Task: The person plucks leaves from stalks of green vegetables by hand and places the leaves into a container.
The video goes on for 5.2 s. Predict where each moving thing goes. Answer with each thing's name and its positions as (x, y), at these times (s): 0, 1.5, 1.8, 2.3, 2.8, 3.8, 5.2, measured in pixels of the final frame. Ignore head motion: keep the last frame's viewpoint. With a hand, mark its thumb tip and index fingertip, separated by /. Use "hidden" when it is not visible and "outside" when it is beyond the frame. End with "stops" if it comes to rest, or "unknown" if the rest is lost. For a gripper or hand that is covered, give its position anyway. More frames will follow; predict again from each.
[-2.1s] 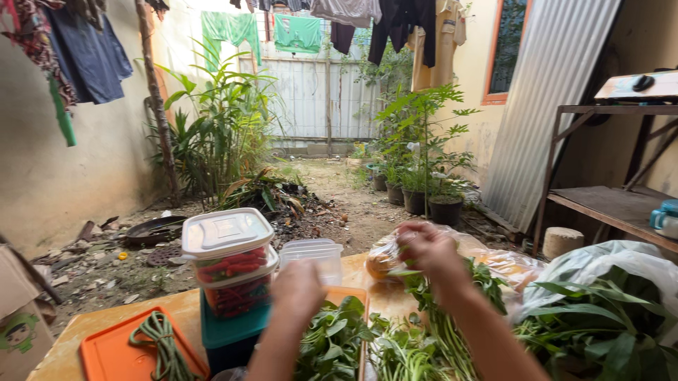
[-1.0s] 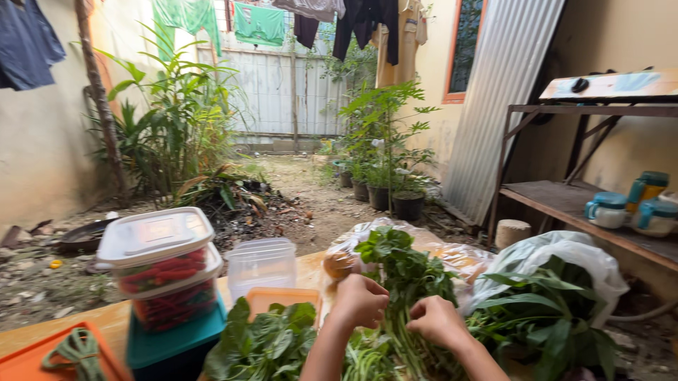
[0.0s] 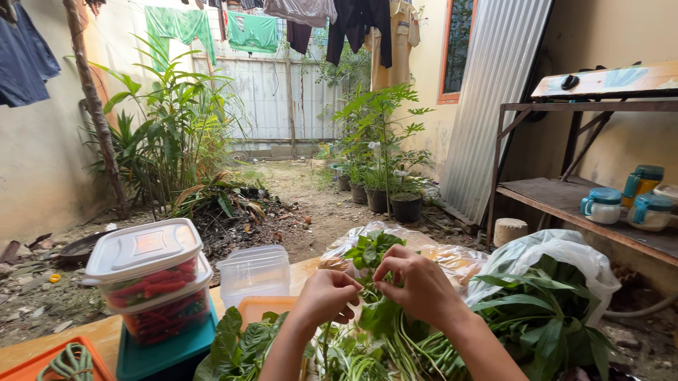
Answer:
leafy green stalk: (362, 290) (383, 298) (394, 273) (383, 304) (390, 307) (373, 297) hidden
left hand: (356, 289)/(361, 290) (388, 309)/(386, 310) (383, 334)/(384, 332) (383, 328)/(386, 325) (386, 316)/(389, 314) (368, 297)/(372, 297) (391, 310)/(383, 311)
right hand: (379, 286)/(378, 279) (403, 276)/(395, 277) (432, 232)/(425, 229) (354, 246)/(352, 239) (388, 278)/(388, 274) (376, 293)/(373, 292) (403, 331)/(407, 327)

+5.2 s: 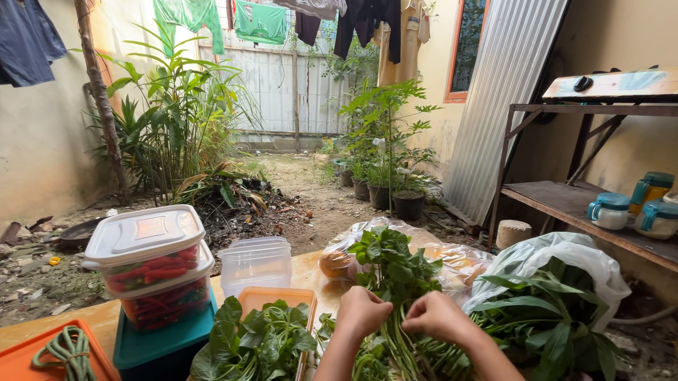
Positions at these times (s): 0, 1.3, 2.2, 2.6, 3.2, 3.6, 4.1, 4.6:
leafy green stalk: (396, 309) (375, 304) (377, 250) hidden hidden hidden hidden hidden
leafy green stalk: hidden hidden hidden hidden (398, 309) (392, 306) (383, 300) (349, 290)
left hand: (392, 305)/(383, 305) (376, 297)/(373, 296) (351, 327)/(353, 326) (357, 306)/(356, 293) (383, 308)/(382, 305) (389, 304)/(384, 302) (382, 293)/(383, 290) (339, 277)/(341, 270)
right hand: (404, 327)/(408, 323) (384, 288)/(382, 293) (395, 218)/(393, 218) (291, 304)/(288, 298) (410, 328)/(413, 325) (407, 333)/(407, 330) (385, 361)/(374, 338) (411, 261)/(417, 260)

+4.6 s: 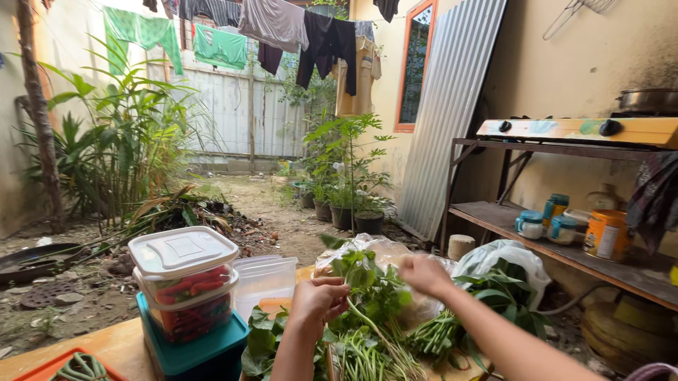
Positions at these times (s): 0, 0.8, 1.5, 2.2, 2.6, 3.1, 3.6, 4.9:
leafy green stalk: (355, 298) (370, 298) (372, 316) (357, 304) (356, 316) (357, 311) (354, 308) hidden
left hand: (346, 288)/(345, 282) (364, 298)/(361, 289) (366, 330)/(365, 325) (364, 319)/(361, 315) (358, 312)/(357, 307) (364, 314)/(361, 310) (362, 312)/(362, 309) (355, 346)/(346, 353)
right hand: (397, 273)/(400, 272) (374, 274)/(379, 274) (391, 224)/(385, 233) (365, 282)/(372, 292) (365, 323)/(377, 336) (365, 307)/(372, 305) (368, 302)/(366, 308) (293, 282)/(293, 282)

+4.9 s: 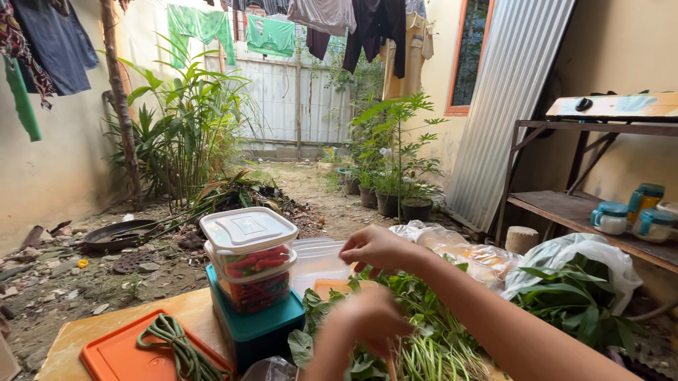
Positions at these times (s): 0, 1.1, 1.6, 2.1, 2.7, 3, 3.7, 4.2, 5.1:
orange rectangular container: (337, 313) (343, 330) (333, 325) stops
leafy green stalk: hidden hidden (422, 289) (424, 263) (418, 278) (417, 289) (423, 287) (425, 291) (430, 300)
left hand: (406, 328)/(396, 334) (345, 343)/(332, 327) (420, 286)/(412, 279) (425, 258)/(421, 259) (410, 285)/(409, 284) (418, 294)/(416, 292) (416, 297)/(417, 293) (413, 304)/(413, 297) (424, 305)/(424, 303)
right hand: (342, 261)/(342, 261) (380, 268)/(375, 268) (428, 320)/(427, 316) (428, 279)/(427, 274) (436, 252)/(430, 247) (439, 254)/(434, 251) (434, 264)/(426, 272) (432, 271)/(435, 270) (441, 284)/(446, 281)

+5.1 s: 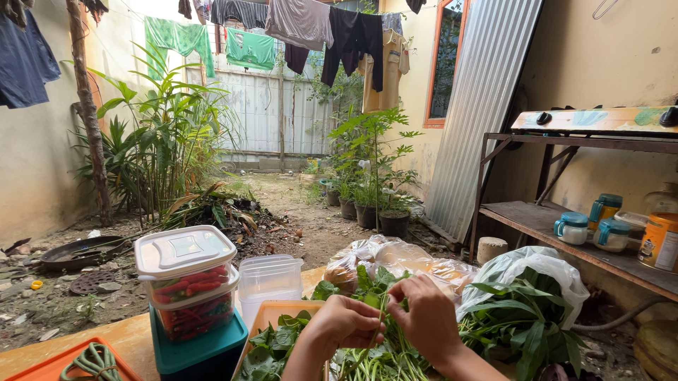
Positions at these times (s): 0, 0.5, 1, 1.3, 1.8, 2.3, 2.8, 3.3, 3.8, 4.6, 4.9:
leafy green stalk: (381, 315) (378, 307) (371, 309) (382, 311) (328, 269) hidden hidden hidden hidden hidden hidden
leafy green stalk: hidden hidden hidden hidden hidden hidden (397, 304) (396, 312) (382, 303) (382, 309) (387, 309)
left hand: (376, 320)/(378, 317) (359, 311)/(363, 309) (365, 303)/(370, 303) (370, 303)/(374, 303) (384, 334)/(379, 331) (351, 307)/(350, 303) (385, 313)/(382, 309) (394, 306)/(395, 307) (367, 309)/(367, 307) (374, 305)/(378, 304) (377, 302)/(380, 301)
right hand: (391, 298)/(396, 296) (396, 286)/(399, 283) (380, 299)/(383, 295) (384, 292)/(381, 297) (340, 246)/(337, 250) (402, 309)/(411, 318) (411, 325)/(416, 324) (401, 313)/(407, 314) (394, 289)/(395, 286) (386, 297)/(391, 296) (383, 293)/(382, 297)

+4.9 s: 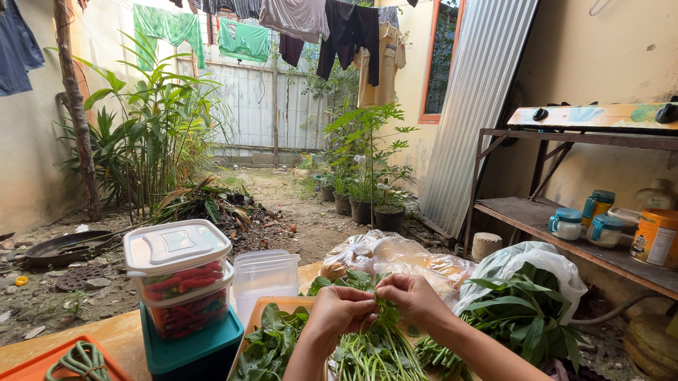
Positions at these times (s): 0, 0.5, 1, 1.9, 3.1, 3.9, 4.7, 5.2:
leafy green stalk: (381, 307) (388, 233) hidden hidden hidden hidden hidden hidden
leafy green stalk: hidden hidden hidden (375, 315) (384, 320) (389, 299) (297, 288) hidden
left hand: (372, 299)/(374, 299) (365, 330)/(367, 324) (347, 313)/(350, 317) (370, 315)/(366, 312) (377, 310)/(380, 311) (374, 312)/(380, 314) (261, 338)/(253, 330) (272, 326)/(271, 317)
right hand: (378, 290)/(377, 295) (396, 230)/(392, 239) (363, 267)/(367, 277) (375, 332)/(375, 337) (388, 296)/(383, 303) (386, 255)/(391, 268) (286, 285)/(285, 285) (320, 296)/(312, 293)

